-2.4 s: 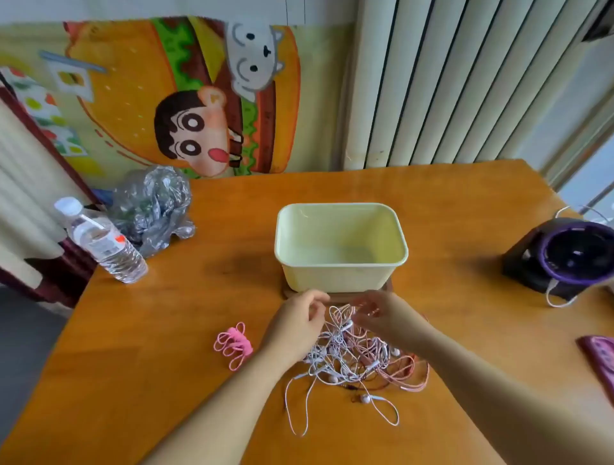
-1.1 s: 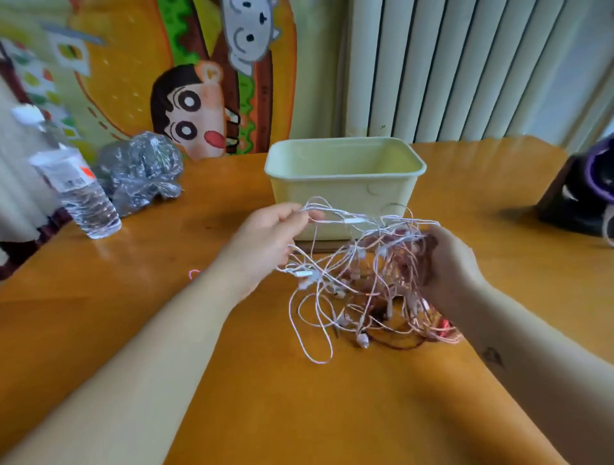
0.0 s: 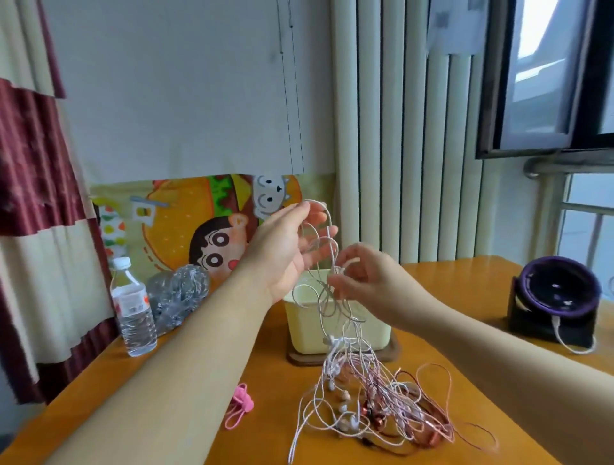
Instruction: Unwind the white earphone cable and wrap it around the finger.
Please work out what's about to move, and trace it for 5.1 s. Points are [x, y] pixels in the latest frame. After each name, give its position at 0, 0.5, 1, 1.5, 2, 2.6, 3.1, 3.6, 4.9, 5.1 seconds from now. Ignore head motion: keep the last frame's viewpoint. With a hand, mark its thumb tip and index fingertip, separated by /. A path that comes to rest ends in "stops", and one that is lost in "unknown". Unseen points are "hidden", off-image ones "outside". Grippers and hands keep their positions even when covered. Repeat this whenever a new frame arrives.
white earphone cable: [324, 251] [343, 226] [381, 270] [328, 244] [315, 240] [305, 219] [313, 218] [334, 236] [308, 254] [308, 254]
tangled bunch of earphones: [374, 398] [368, 372] [361, 391] stops
left hand: [307, 201]/[326, 205] [285, 225]/[302, 226] [300, 295]/[300, 267] [313, 229]/[327, 229] [260, 207]/[272, 203] [251, 190]/[264, 205] [264, 192]/[292, 206] [310, 262]/[317, 262] [306, 243]/[314, 219] [281, 246]/[295, 228]
right hand: [323, 275]/[331, 271] [400, 153]/[392, 178] [359, 209]/[356, 211] [349, 242]/[338, 233] [382, 252]/[356, 268] [349, 218]/[359, 223] [379, 203]/[361, 259] [390, 185]/[383, 205] [296, 276]/[296, 276] [321, 253]/[309, 267]

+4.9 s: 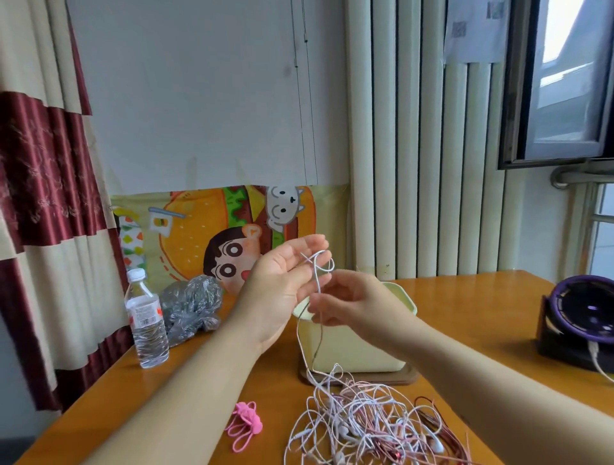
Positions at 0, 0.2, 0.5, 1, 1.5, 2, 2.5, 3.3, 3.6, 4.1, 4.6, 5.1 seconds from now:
white earphone cable: [319, 273] [320, 273] [323, 273] [321, 285] [332, 289] [354, 289] [291, 279] [314, 270] [314, 275] [294, 262] [281, 282] [319, 262]
left hand: [317, 262]/[326, 238] [292, 264]/[306, 246] [273, 264]/[285, 264] [282, 329]/[279, 324] [251, 309]/[253, 305] [346, 313]/[351, 323] [232, 259]/[245, 259] [285, 284]/[292, 287] [248, 287]/[258, 299] [224, 232]/[242, 229] [261, 233]/[284, 230] [299, 239]/[326, 246]
right hand: [306, 296]/[307, 297] [333, 273]/[320, 286] [381, 263]/[369, 274] [375, 271]/[376, 276] [387, 266]/[392, 291] [367, 224]/[342, 248] [379, 358]/[406, 365] [378, 238]/[384, 243] [411, 260]/[413, 263] [404, 326]/[387, 333] [379, 294]/[336, 358] [311, 304]/[325, 261]

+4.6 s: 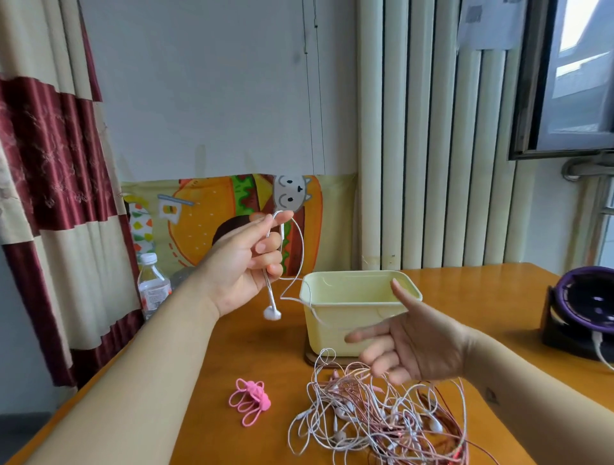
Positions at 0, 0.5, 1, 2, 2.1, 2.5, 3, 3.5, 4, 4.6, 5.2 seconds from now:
white earphone cable: [293, 264] [331, 245] [329, 246] [290, 281] [286, 338] [279, 327] [305, 243] [304, 272] [307, 352] [295, 364] [274, 292]
pink cable tie bundle: [251, 398] [251, 398] [251, 398] [251, 398] [251, 398] [251, 398] [261, 441] outside outside outside outside
left hand: [274, 216]/[296, 214] [311, 222]/[337, 230] [322, 288]/[336, 312] [239, 272]/[247, 305] [258, 310]/[255, 355] [310, 254]/[336, 291] [292, 246]/[304, 264] [290, 285]/[302, 300] [291, 367]/[298, 380] [280, 349]/[293, 361] [241, 291]/[256, 299]
right hand: [387, 279]/[343, 339] [322, 284]/[335, 245] [351, 209]/[353, 219] [369, 298]/[361, 304] [356, 280]/[348, 289] [300, 276]/[297, 269] [331, 234]/[333, 242] [349, 248]/[350, 256] [365, 266]/[370, 274] [268, 454]/[291, 442] [315, 286]/[303, 279]

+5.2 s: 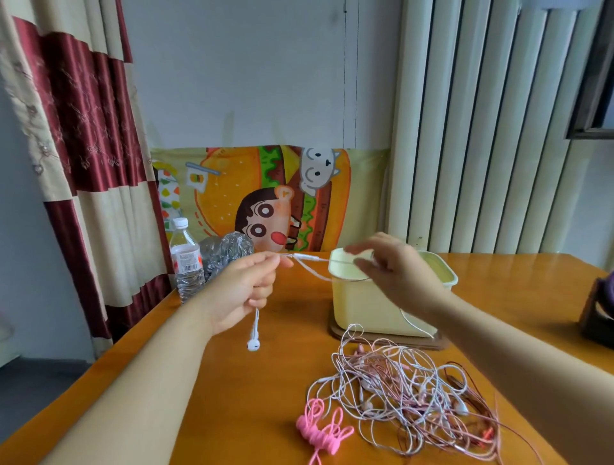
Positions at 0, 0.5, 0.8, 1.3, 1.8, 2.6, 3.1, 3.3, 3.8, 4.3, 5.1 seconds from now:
white earphone cable: [312, 261] [337, 253] [398, 274] [311, 247] [328, 218] [369, 207] [310, 233] [270, 307] [252, 366] [275, 358] [326, 332]
tangled bunch of earphones: [403, 393] [403, 393] [403, 393] [403, 393] [403, 393] [409, 378] [386, 392] [386, 392] [377, 399] [453, 390] [471, 397]
left hand: [278, 257]/[292, 267] [301, 232]/[313, 236] [411, 288]/[428, 295] [228, 213]/[239, 212] [247, 225]/[260, 224] [346, 224]/[364, 235] [257, 222]/[275, 232] [240, 293]/[250, 302] [224, 264]/[240, 271] [284, 270]/[299, 277] [344, 259]/[358, 279]
right hand: [354, 257]/[342, 250] [381, 247]/[373, 270] [374, 224]/[367, 249] [439, 300]/[441, 313] [415, 157]/[395, 177] [462, 105]/[445, 138] [358, 222]/[339, 238] [301, 277]/[299, 301] [315, 387]/[312, 383] [440, 384]/[422, 372] [357, 283]/[338, 286]

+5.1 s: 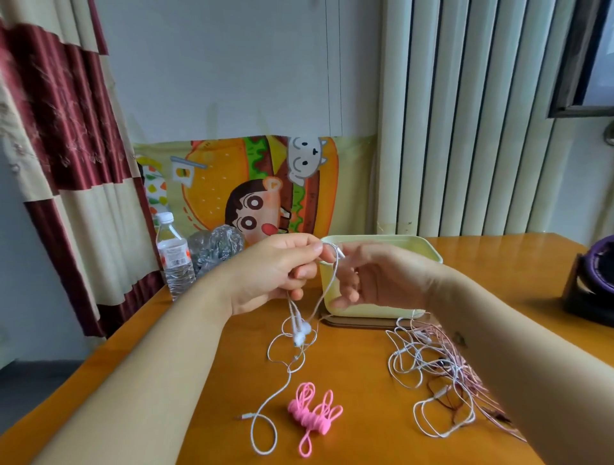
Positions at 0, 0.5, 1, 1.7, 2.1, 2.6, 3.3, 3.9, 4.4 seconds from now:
white earphone cable: [307, 316] [315, 289] [318, 261] [320, 207] [308, 230] [303, 274] [313, 276] [284, 250] [301, 269]
left hand: [323, 244]/[337, 263] [318, 225]/[330, 244] [289, 192]/[306, 202] [267, 196]/[279, 197] [216, 197]/[225, 193] [218, 292]/[225, 305] [257, 368]/[265, 370] [168, 215]/[166, 204] [212, 264]/[225, 257]
right hand: [337, 266]/[318, 271] [340, 236]/[338, 248] [334, 231]/[331, 241] [342, 223]/[341, 233] [361, 260]/[364, 265] [371, 258]/[365, 262] [374, 173]/[365, 168] [359, 262]/[356, 271] [330, 262]/[325, 267]

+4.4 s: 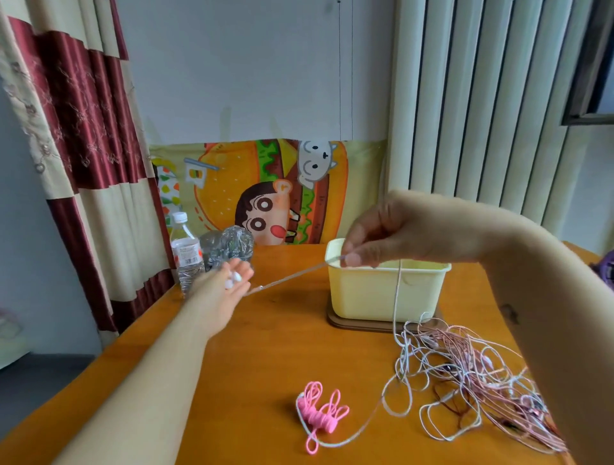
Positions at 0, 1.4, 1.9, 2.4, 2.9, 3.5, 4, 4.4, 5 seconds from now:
white earphone cable: [312, 269] [324, 232] [329, 254] [322, 269] [323, 285] [327, 277] [306, 282] [314, 293] [306, 263]
left hand: [225, 263]/[238, 257] [303, 241]/[313, 257] [305, 216]/[312, 225] [313, 246]/[319, 256] [304, 234]/[334, 258] [294, 273]/[310, 280] [268, 249]/[281, 250] [317, 229]/[331, 239] [302, 246]/[320, 261]
right hand: [343, 262]/[337, 268] [363, 223]/[361, 234] [322, 314]/[283, 312] [347, 222]/[304, 232] [318, 266]/[320, 260] [348, 236]/[356, 246] [375, 281]/[377, 273] [300, 282]/[283, 274] [305, 232]/[315, 260]

